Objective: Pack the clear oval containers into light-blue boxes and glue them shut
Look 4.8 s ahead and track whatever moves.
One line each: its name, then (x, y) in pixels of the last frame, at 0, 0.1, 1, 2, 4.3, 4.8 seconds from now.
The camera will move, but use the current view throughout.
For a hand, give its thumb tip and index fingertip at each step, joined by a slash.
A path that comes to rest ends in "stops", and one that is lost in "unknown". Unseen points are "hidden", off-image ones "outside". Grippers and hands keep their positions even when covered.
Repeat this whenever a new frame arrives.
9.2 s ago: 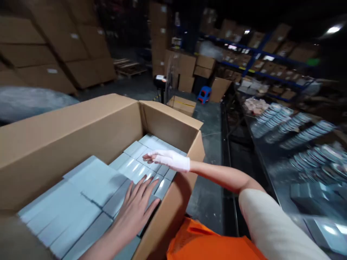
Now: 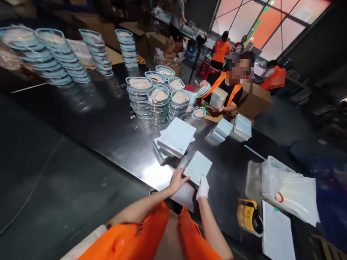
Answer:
light-blue box: (198, 168) (211, 167) (179, 129) (179, 129) hidden hidden
light-blue box: (224, 127) (224, 127) (228, 122) (220, 104) hidden hidden
left hand: (193, 172)/(190, 168) (195, 181)/(192, 171) (150, 155)/(141, 150) (167, 160)/(156, 155) unknown
right hand: (203, 171)/(200, 170) (215, 176)/(213, 171) (224, 123)/(224, 127) (224, 115)/(229, 108) unknown

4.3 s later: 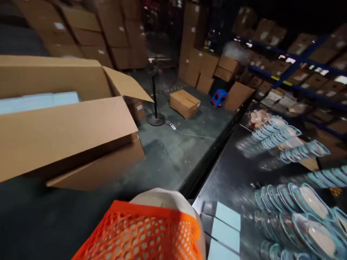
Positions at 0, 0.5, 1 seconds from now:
row of light-blue boxes: (224, 242) (224, 242) outside

